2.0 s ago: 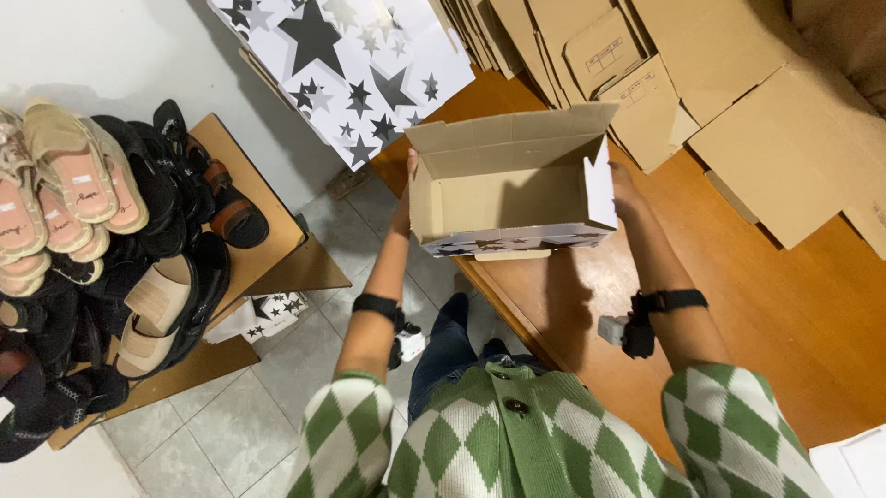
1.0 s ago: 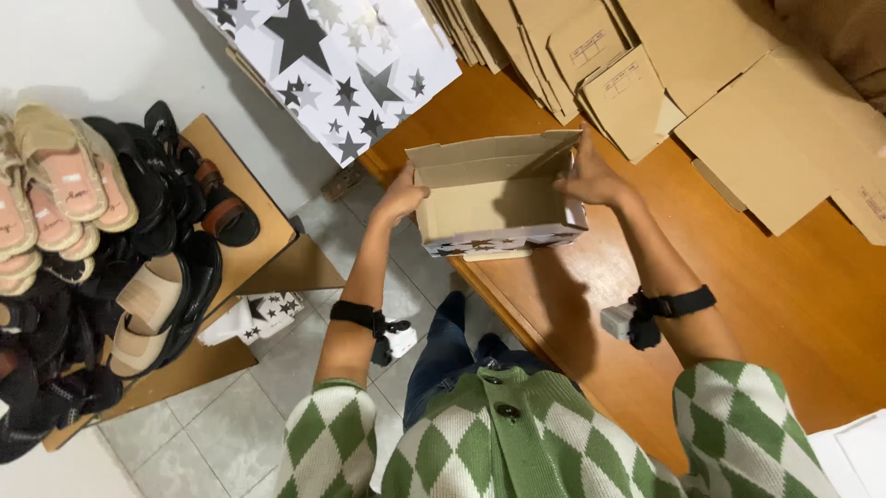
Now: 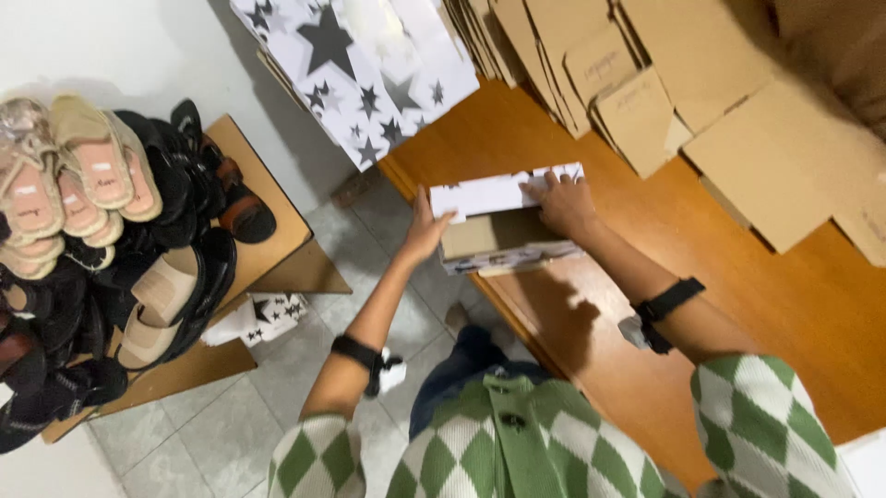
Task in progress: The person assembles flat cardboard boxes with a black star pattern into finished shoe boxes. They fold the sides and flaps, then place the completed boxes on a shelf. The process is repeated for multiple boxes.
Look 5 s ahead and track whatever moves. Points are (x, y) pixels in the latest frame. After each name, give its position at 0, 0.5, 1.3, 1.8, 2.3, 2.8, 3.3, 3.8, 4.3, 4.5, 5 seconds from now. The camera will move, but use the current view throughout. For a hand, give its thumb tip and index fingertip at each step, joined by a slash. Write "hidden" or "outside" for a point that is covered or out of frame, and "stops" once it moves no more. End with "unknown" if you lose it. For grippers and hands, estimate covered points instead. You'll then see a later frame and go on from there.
left hand: (452, 209)/(424, 185) (478, 238)/(445, 192) (478, 248)/(465, 201) (482, 230)/(459, 190) (491, 221)/(487, 181) (494, 218)/(494, 176) (493, 213)/(493, 173) (493, 216)/(494, 176) (452, 222)/(459, 202) (442, 243)/(452, 221) (466, 248)/(468, 221)
right hand: (543, 208)/(524, 181) (534, 199)/(523, 180) (518, 207)/(504, 181) (526, 206)/(504, 183) (557, 219)/(545, 181) (549, 251)/(541, 217) (547, 245)/(537, 223) (549, 245)/(537, 227) (565, 269)/(549, 245) (564, 263)/(556, 230) (539, 260)/(533, 220)

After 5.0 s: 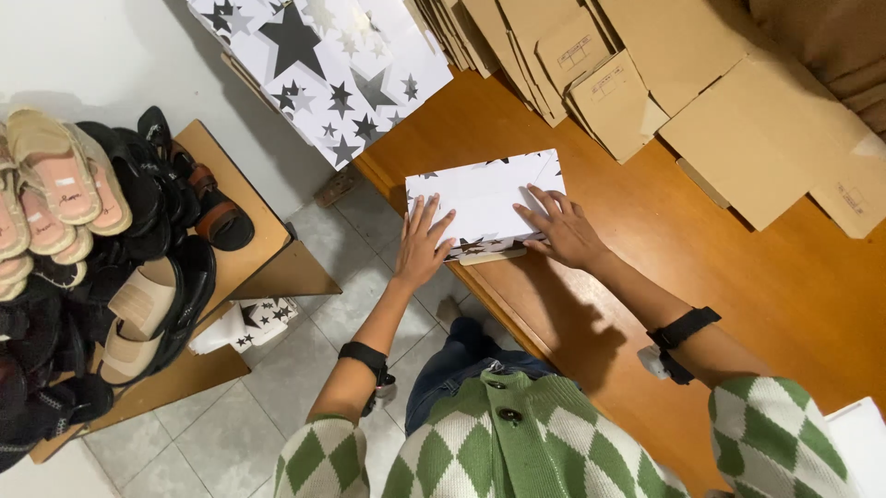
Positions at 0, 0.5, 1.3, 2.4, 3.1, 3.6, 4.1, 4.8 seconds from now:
white shoe box with black stars: (487, 206) (488, 208) (488, 208) (497, 216) (497, 215) (496, 209) (505, 203) (502, 214)
left hand: (453, 238)/(453, 211) (461, 254)/(457, 220) (441, 259)/(410, 216) (406, 192)/(416, 202) (426, 179)/(401, 157) (427, 187)/(431, 163) (431, 201)/(435, 171) (417, 190)/(423, 169)
right hand: (526, 244)/(517, 203) (529, 242)/(518, 212) (546, 238)/(569, 184) (581, 172)/(573, 183) (562, 177)/(572, 171) (543, 305)/(500, 240) (543, 185)/(545, 159) (540, 198)/(544, 167)

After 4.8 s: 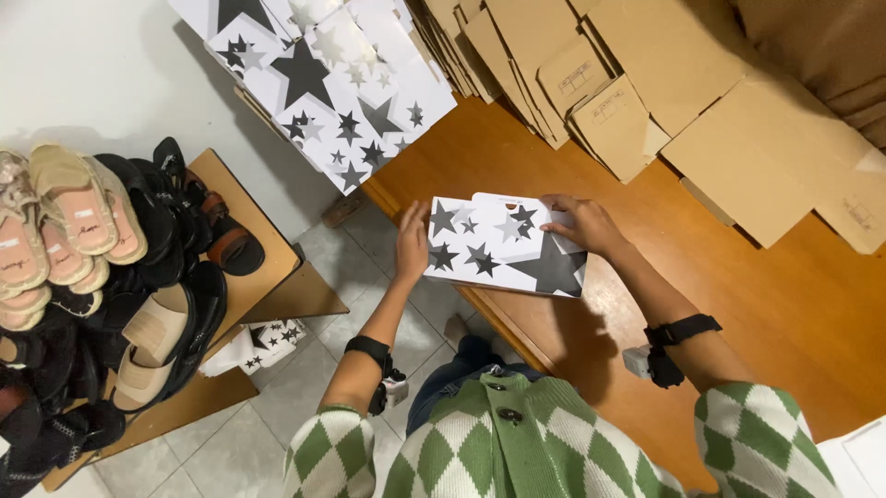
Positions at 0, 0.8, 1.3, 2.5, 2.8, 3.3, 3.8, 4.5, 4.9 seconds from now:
white shoe box with black stars: (505, 245) (490, 205) (497, 210) (496, 213) (497, 209) (499, 202) (493, 196) (492, 194) (484, 194)
left hand: (421, 223)/(425, 203) (512, 242)/(468, 197) (509, 256)/(488, 184) (491, 265)/(493, 196) (469, 274)/(478, 226) (464, 269)/(452, 223) (467, 261)/(418, 220) (450, 240)/(410, 214) (446, 245)/(438, 219)
right hand: (542, 229)/(545, 197) (514, 273)/(513, 254) (528, 269)/(516, 255) (535, 236)/(522, 216) (535, 233)/(522, 214) (499, 249)/(481, 219) (478, 243)/(455, 212) (501, 228)/(479, 199) (510, 218)/(488, 197)

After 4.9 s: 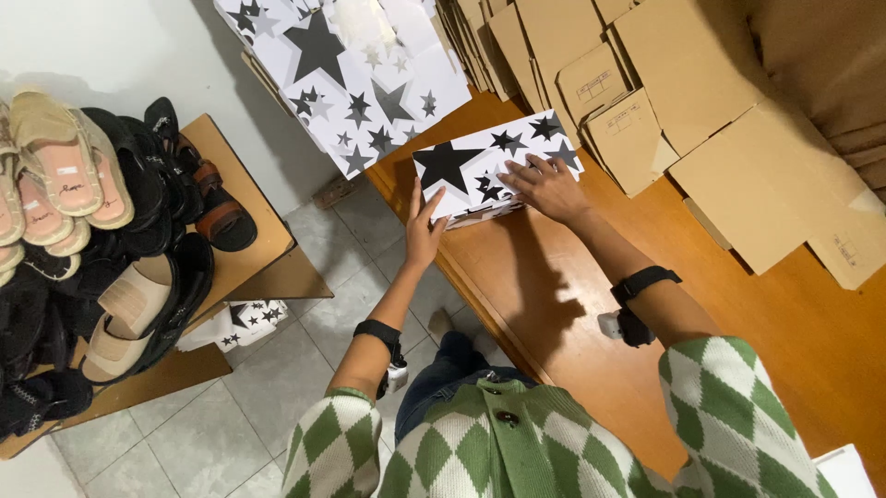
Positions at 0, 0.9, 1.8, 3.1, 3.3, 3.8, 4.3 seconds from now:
white shoe box with black stars: (496, 170) (495, 153) (493, 150) (505, 197) (501, 221) (93, 289) hidden
left hand: (448, 216)/(445, 187) (484, 201)/(476, 164) (488, 196)/(495, 167) (482, 285)/(455, 215) (484, 299)/(449, 238) (166, 490)/outside unknown
right hand: (517, 199)/(499, 174) (513, 195)/(501, 173) (511, 187)/(509, 176) (514, 278)/(515, 233) (511, 303)/(517, 249) (317, 392)/(306, 214) unknown

